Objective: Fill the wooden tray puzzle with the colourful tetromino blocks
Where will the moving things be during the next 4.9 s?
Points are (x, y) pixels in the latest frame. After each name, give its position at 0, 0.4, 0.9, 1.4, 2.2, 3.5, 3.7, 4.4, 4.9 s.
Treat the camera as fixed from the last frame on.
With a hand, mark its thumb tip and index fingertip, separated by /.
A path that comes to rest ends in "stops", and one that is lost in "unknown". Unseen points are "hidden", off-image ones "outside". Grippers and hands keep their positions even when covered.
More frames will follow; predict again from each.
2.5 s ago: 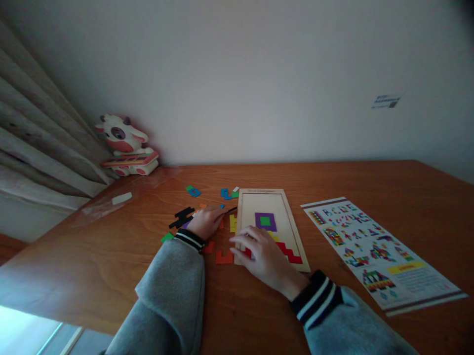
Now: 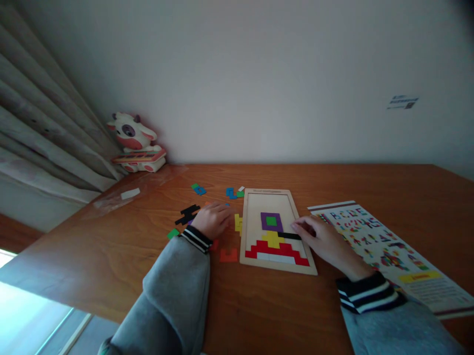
black straight bar block: (189, 209) (193, 209) (193, 208) (245, 218) (260, 231) stops
left hand: (232, 217)/(237, 217) (192, 208)/(193, 208) (193, 211)/(194, 208) (240, 220)/(245, 220) (253, 238)/(261, 237) (263, 236)/(269, 228) stops
right hand: (293, 225)/(292, 228) (299, 219)/(296, 220) (299, 218)/(296, 219) (298, 218)/(296, 218) (292, 223)/(290, 223) (280, 230)/(272, 224) (279, 230)/(271, 225) (284, 225)/(276, 220) (282, 228)/(274, 225)

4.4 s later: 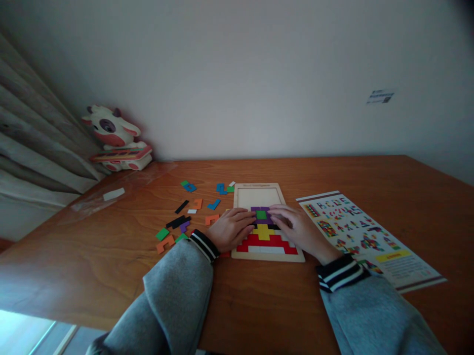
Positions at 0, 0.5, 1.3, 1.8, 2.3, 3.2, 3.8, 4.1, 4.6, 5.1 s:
blue L-shaped block: (214, 205) (214, 205) (214, 205) (214, 205) (214, 205) (209, 207) (236, 231) (236, 234) (235, 236) (210, 213)
left hand: (252, 228)/(259, 221) (252, 229)/(259, 222) (232, 216)/(239, 209) (238, 227)/(242, 217) (202, 214)/(205, 209) (208, 211)/(215, 206) (239, 238)/(240, 228) (239, 240)/(242, 229) (241, 238)/(245, 229) (216, 214)/(218, 208)
right hand: (273, 218)/(266, 213) (272, 220)/(264, 219) (280, 213)/(276, 210) stops

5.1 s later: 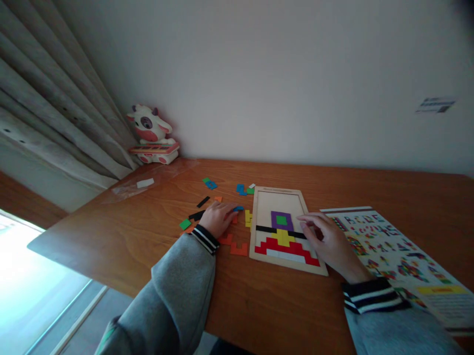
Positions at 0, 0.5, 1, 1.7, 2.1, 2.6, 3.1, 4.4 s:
blue L-shaped block: (238, 209) (225, 203) stops
yellow block: (248, 221) (248, 221) (248, 221) (243, 223) (239, 219) (273, 234) (304, 217) (311, 245)
yellow block: (247, 213) (247, 213) (247, 213) (247, 213) (247, 213) (247, 213) (232, 222) (257, 237)
left hand: (235, 212)/(237, 207) (245, 226)/(251, 221) (242, 228)/(247, 223) (245, 226)/(246, 220) (244, 222)/(241, 214) (271, 235)/(268, 229) (239, 228)/(241, 221) (257, 245)/(260, 235)
right hand: (302, 224)/(297, 220) (301, 224)/(297, 219) (302, 224)/(297, 219) (302, 224)/(296, 219) (302, 224)/(297, 219) (280, 237)/(276, 229) (301, 222)/(298, 212) (308, 243)/(307, 238)

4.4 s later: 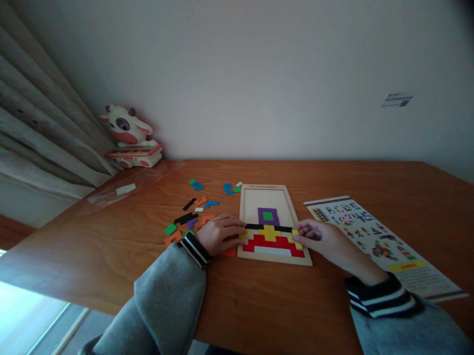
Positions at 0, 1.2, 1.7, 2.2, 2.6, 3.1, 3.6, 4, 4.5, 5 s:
yellow block: (245, 236) (212, 201) (245, 237) (246, 234) stops
left hand: (244, 244)/(247, 233) (219, 211)/(219, 199) (248, 248)/(250, 238) (246, 244)/(252, 238) stops
right hand: (293, 237)/(293, 232) (296, 225)/(295, 222) (294, 232)/(293, 231) (293, 235)/(295, 235) (292, 235)/(296, 234) (292, 234)/(295, 234) (292, 233)/(294, 233) (293, 234)/(295, 235) (291, 224)/(295, 228) (291, 226)/(292, 228)

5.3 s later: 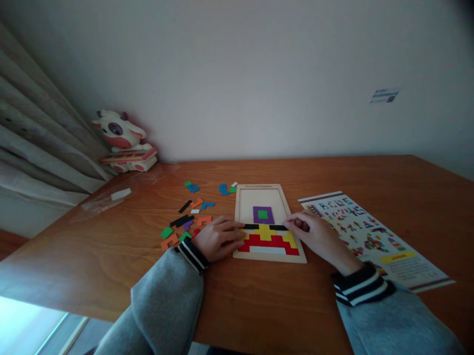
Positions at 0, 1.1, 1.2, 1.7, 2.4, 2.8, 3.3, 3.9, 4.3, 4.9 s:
small white block: (195, 211) (195, 211) (195, 211) (195, 211) (196, 212) hidden hidden hidden hidden (247, 225)
small white block: (234, 184) (234, 184) (234, 184) (234, 184) (234, 184) hidden hidden (224, 189) (239, 192) (284, 218)
left hand: (241, 243)/(248, 236) (256, 233)/(262, 225) (255, 232)/(261, 225) (221, 206)/(225, 201) (197, 212)/(201, 210) (200, 206)/(205, 204) (202, 207)/(207, 206) (203, 207)/(207, 206) (203, 206)/(207, 201) (249, 225)/(251, 225)
right hand: (287, 222)/(284, 224) (272, 222)/(261, 214) (271, 222)/(261, 214) (286, 213)/(282, 207) (251, 199)/(248, 197) (231, 186)/(233, 187) (228, 186)/(234, 185) (221, 192)/(225, 190) (237, 194)/(239, 193) (284, 218)/(285, 220)

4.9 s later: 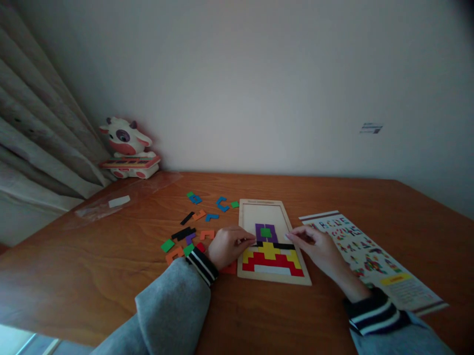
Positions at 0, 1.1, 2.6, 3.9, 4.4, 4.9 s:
small white block: (252, 241) hidden (255, 250) stops
small white block: (288, 236) (282, 252) (283, 253) (283, 253) (283, 253) hidden
blue U-shaped block: (221, 204) (221, 204) (224, 214) (224, 215) (230, 219) (241, 225)
left hand: (255, 241)/(256, 242) (253, 256)/(261, 254) (227, 219)/(228, 211) (227, 218)/(228, 211) (229, 219)/(232, 217) (244, 229)/(246, 221)
right hand: (289, 235)/(289, 237) (283, 247)/(287, 244) (288, 238)/(288, 239) (289, 238)/(288, 240) (288, 237)/(288, 239) (262, 231)/(256, 227)

